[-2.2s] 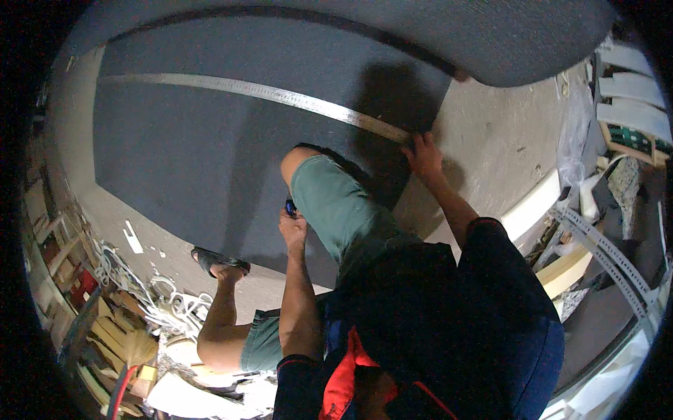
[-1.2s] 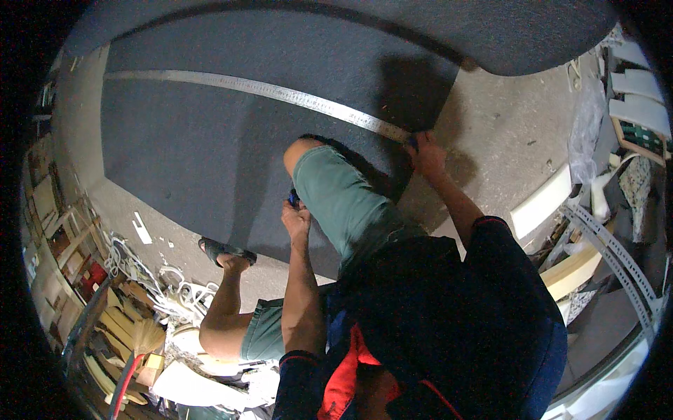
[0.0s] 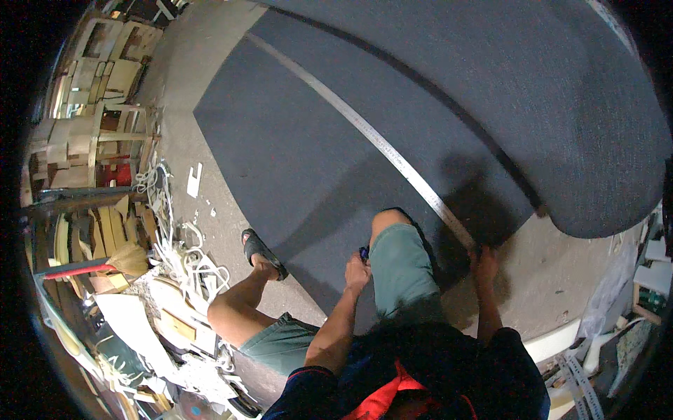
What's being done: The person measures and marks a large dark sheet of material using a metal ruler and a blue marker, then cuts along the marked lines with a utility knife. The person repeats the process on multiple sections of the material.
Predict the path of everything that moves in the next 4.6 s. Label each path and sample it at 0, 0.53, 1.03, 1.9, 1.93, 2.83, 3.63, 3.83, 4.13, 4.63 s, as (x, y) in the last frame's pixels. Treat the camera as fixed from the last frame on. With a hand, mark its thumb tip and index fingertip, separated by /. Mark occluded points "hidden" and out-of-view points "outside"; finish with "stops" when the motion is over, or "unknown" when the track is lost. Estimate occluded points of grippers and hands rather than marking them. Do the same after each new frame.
long metal ruler: (368, 131) (365, 123) (369, 128) (396, 144) (396, 151) (364, 121) stops
blue and silver marker: hidden hidden hidden hidden hidden (226, 413) outside (262, 415) (305, 374) (327, 386)
blue marker cap: (364, 253) (374, 163) (377, 136) (351, 171) (341, 183) (265, 347) outside (261, 400) (315, 359) (342, 375)
left hand: (366, 261)/(360, 256) (384, 167)/(369, 170) (388, 142)/(371, 140) (378, 172)/(368, 180) (362, 181)/(354, 190) (265, 362)/(258, 354) (275, 419)/(273, 415) (274, 414)/(276, 413) (320, 409)/(322, 409) (328, 406)/(330, 406)
right hand: (473, 255)/(483, 245) (476, 257)/(486, 249) (482, 271)/(493, 263) (488, 267)/(501, 256) (485, 266)/(496, 255) (234, 357)/(229, 352) (271, 408)/(269, 403) (261, 392)/(260, 389) (310, 355)/(310, 354) (324, 357)/(323, 352)

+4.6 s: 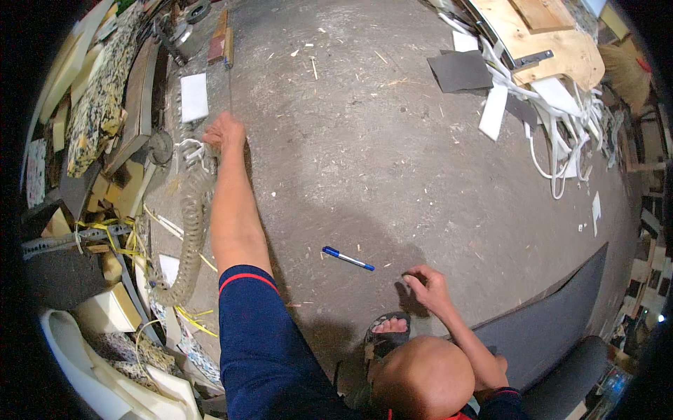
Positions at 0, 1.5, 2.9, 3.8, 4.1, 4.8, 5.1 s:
long knife with wooden handle: (229, 68) (397, 211) (534, 372) (564, 341) (578, 332) stops
left hand: (231, 123)/(228, 122) (270, 268)/(312, 271) (566, 339)/(568, 335) (568, 332)/(573, 329) (567, 332)/(572, 329) unknown
right hand: (407, 279)/(410, 273) (436, 252)/(441, 242) (515, 379)/(520, 383) (560, 348)/(565, 348) (573, 336)/(576, 335) stops

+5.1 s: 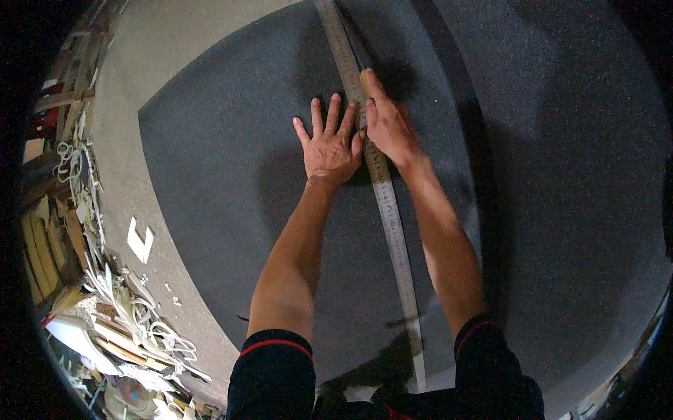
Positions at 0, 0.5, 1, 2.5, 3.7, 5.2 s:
long knife with wooden handle: (362, 68) (355, 59) (364, 80) (467, 217) (421, 287) (421, 347)
left hand: (357, 134)/(351, 103) (359, 131)/(350, 103) (358, 130)/(351, 102) (345, 133)/(332, 102) (414, 337)/(408, 321) (412, 337)/(407, 325)
right hand: (368, 101)/(368, 71) (362, 88)/(361, 60) (369, 113)/(368, 85) (457, 251)/(473, 236) (423, 301)/(427, 284) (421, 360)/(427, 353)

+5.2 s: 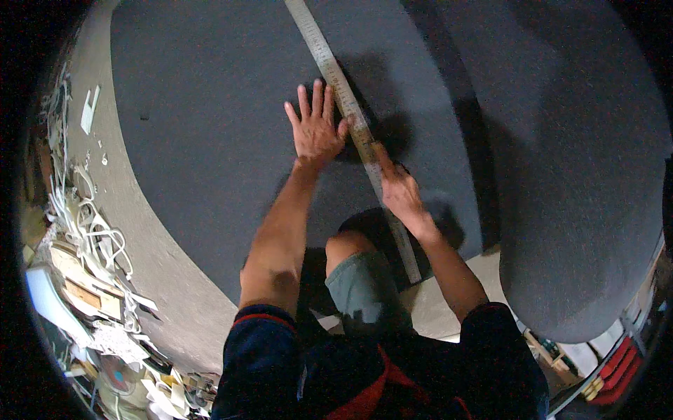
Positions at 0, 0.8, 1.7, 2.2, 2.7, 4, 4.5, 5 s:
long metal ruler: (339, 86) (339, 86) (339, 86) (339, 86) (339, 86) (339, 86) (409, 138) (388, 190)
long knife with wooden handle: (371, 139) (394, 192) (417, 252) (421, 255) (415, 254) (458, 307) stops
dark gray foam sheet: (237, 131) (237, 131) (237, 131) (237, 131) (237, 131) (249, 158) (293, 214) (268, 237)
left hand: (355, 125)/(335, 92) (371, 168)/(358, 135) (403, 260)/(389, 220) (405, 260)/(391, 219) (404, 259)/(391, 219) (259, 306)/(252, 303) (228, 273)/(224, 263) (229, 282)/(227, 273)
right hand: (384, 177)/(383, 145) (401, 224)/(400, 203) (415, 282)/(417, 263) (433, 312)/(438, 299) (433, 320)/(439, 309) (426, 286)/(436, 275) (428, 269)/(445, 255) (396, 302)/(414, 301)

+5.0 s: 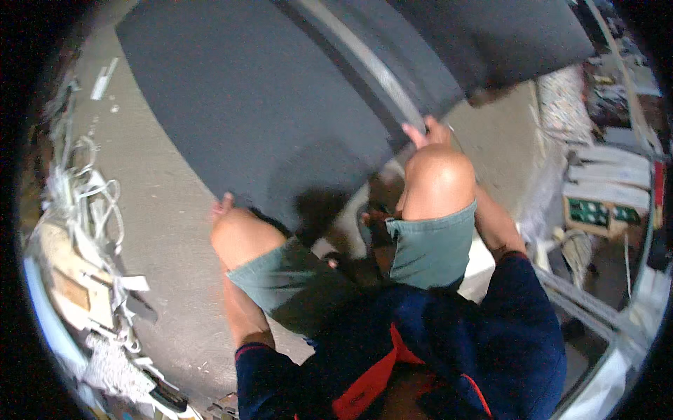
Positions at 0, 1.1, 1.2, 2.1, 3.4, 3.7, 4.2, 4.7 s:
long metal ruler: (363, 55) (312, 34) (294, 35) (324, 57) (360, 138) (331, 114) (325, 98) (337, 93)
long knife with wooden handle: (482, 179) (482, 179) (482, 179) (482, 179) (482, 179) (482, 179) (484, 191) (345, 287)
dark gray foam sheet: (268, 105) (255, 87) (237, 82) (273, 119) (296, 165) stops
left hand: (226, 195)/(223, 193) (218, 98)/(209, 77) (217, 102)/(209, 81) (209, 98)/(199, 76) (359, 145)/(370, 126) (356, 142)/(367, 124) (364, 154)/(373, 136) (371, 145)/(379, 128)
right hand: (409, 123)/(427, 127) (404, 152)/(421, 139) (405, 138)/(424, 128) (337, 211)/(339, 234) (414, 224)/(426, 228) (470, 194)/(476, 194) (484, 210)/(489, 213) (373, 286)/(373, 297)

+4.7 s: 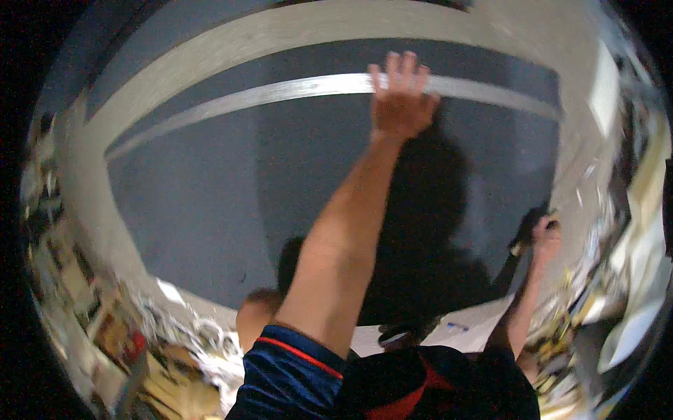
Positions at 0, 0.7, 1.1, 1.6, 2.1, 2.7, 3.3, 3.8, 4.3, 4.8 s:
long metal ruler: (342, 84) (382, 58) (382, 62) (342, 74) (353, 82) (238, 125) (238, 125) (238, 125) (233, 113) (228, 111)
blue and silver marker: (457, 327) (455, 326) (464, 317) (476, 325) (482, 305) (327, 268) (246, 224) (410, 157) (277, 75) (258, 76)
blue marker cap: hidden hidden (475, 331) (485, 335) (493, 329) hidden hidden hidden (219, 108) (222, 108)
long knife with wooden handle: (524, 240) (493, 294) (493, 294) (493, 294) (493, 294) (493, 294) hidden hidden hidden hidden
left hand: (437, 94)/(422, 68) (387, 72)/(379, 57) (389, 77)/(379, 59) (394, 72)/(399, 54) (405, 78)/(407, 59) (334, 250)/(331, 230) (261, 212)/(268, 214) (241, 257)/(244, 260) (229, 113)/(209, 105) (232, 113)/(211, 102)
right hand: (543, 215)/(549, 222) (456, 319)/(459, 324) (467, 317)/(467, 321) (473, 321)/(477, 324) (474, 303)/(482, 299) (334, 270)/(331, 250) (248, 194)/(258, 204) (448, 114)/(432, 112) (275, 77)/(280, 77) (258, 75)/(263, 77)

